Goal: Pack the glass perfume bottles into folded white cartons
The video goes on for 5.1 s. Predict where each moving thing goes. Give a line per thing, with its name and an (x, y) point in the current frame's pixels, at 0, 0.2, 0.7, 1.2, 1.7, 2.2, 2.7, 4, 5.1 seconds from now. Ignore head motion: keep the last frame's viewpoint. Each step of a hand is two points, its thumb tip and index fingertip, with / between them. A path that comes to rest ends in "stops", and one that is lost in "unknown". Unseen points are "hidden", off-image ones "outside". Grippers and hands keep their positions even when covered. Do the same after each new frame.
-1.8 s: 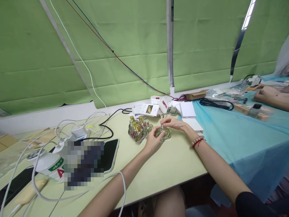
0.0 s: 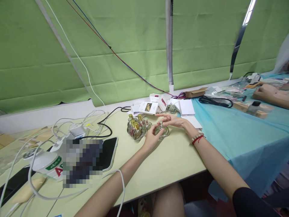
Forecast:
round glass perfume bottle: (163, 131) (163, 130) (163, 130) (162, 131) (162, 131) (161, 130) (162, 131) (149, 132) (145, 138)
round glass perfume bottle: (171, 108) (171, 108) (171, 108) (171, 108) (171, 108) (171, 108) (171, 108) (170, 110) (164, 122)
left hand: (165, 129)/(163, 126) (165, 129)/(163, 126) (165, 129)/(162, 127) (165, 132)/(162, 129) (166, 135)/(163, 128) (165, 131)/(161, 126) (166, 133)/(163, 126) (166, 139)/(166, 139) (162, 137)/(164, 125)
right hand: (163, 126)/(155, 116) (162, 127)/(155, 118) (163, 125)/(159, 121) (165, 121)/(162, 115) (162, 121)/(158, 114) (163, 111)/(161, 113) (156, 124)/(159, 125) (171, 115)/(170, 108) (165, 121)/(167, 117)

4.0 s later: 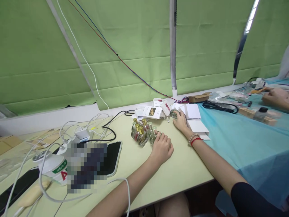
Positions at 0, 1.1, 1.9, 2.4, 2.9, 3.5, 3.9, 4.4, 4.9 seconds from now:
round glass perfume bottle: (154, 137) (149, 143) stops
round glass perfume bottle: (174, 114) (169, 127) (171, 140) (170, 140) (167, 136) stops
small silver spray pump: hidden hidden (170, 122) (168, 124) (167, 122) (168, 122) (167, 120) (166, 128) (166, 129)
left hand: (171, 144)/(171, 144) (166, 141)/(169, 130) (174, 142)/(169, 136) (173, 141)/(168, 136) (169, 139)/(164, 131) stops
right hand: (175, 120)/(174, 112) (169, 126)/(172, 122) (172, 126)/(169, 122) (170, 126)/(166, 126) (169, 125)/(167, 120) (169, 126)/(166, 122) (168, 125)/(166, 120) (169, 131)/(164, 127) (168, 133)/(164, 129)

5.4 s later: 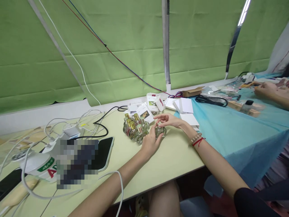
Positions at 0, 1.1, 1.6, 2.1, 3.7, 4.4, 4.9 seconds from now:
round glass perfume bottle: (160, 131) (160, 134) (160, 135) (158, 137) (168, 148) stops
left hand: (162, 134)/(157, 125) (162, 134)/(158, 129) (162, 136)/(159, 125) (162, 135)/(158, 123) (194, 152)/(197, 145) (161, 145)/(159, 142) unknown
right hand: (159, 127)/(153, 120) (145, 122)/(148, 126) (164, 103)/(155, 109) (178, 103)/(164, 106) unknown

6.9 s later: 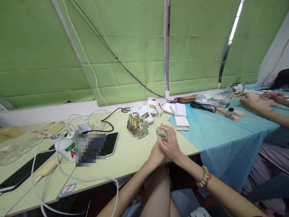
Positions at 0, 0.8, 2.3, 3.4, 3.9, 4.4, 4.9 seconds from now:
left hand: (166, 144)/(166, 139) (162, 134)/(161, 130) (171, 143)/(165, 129) (163, 135)/(158, 128) stops
right hand: (158, 139)/(158, 131) (163, 125)/(161, 125) unknown

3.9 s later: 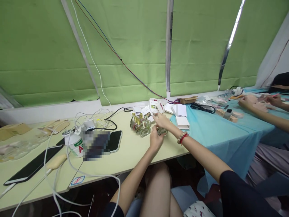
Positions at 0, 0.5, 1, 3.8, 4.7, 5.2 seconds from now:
round glass perfume bottle: (162, 131) (161, 132) (162, 131) (163, 132) (165, 131) (168, 132)
left hand: (164, 133)/(160, 127) (165, 133)/(160, 125) (165, 133)/(160, 127) (188, 149)/(187, 142) (165, 141)/(161, 128) (167, 137)/(165, 136)
right hand: (154, 116)/(155, 115) (147, 125)/(149, 120) (176, 108)/(165, 108) (169, 151)/(165, 151) (162, 135)/(164, 124) (166, 135)/(167, 124)

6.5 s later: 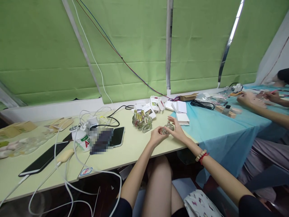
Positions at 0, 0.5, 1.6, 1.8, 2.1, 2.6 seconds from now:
round glass perfume bottle: (168, 128) (173, 128) (206, 129) (236, 138) (185, 132) (166, 129)
left hand: (169, 134)/(165, 131) (163, 132)/(167, 131) (159, 129)/(162, 129) (162, 129)/(164, 129) (174, 140)/(172, 127) (170, 139)/(167, 126)
right hand: (166, 127)/(168, 118) (169, 132)/(172, 117) (200, 133)/(205, 119) (226, 139)/(232, 126) (181, 137)/(181, 123) (165, 136)/(163, 120)

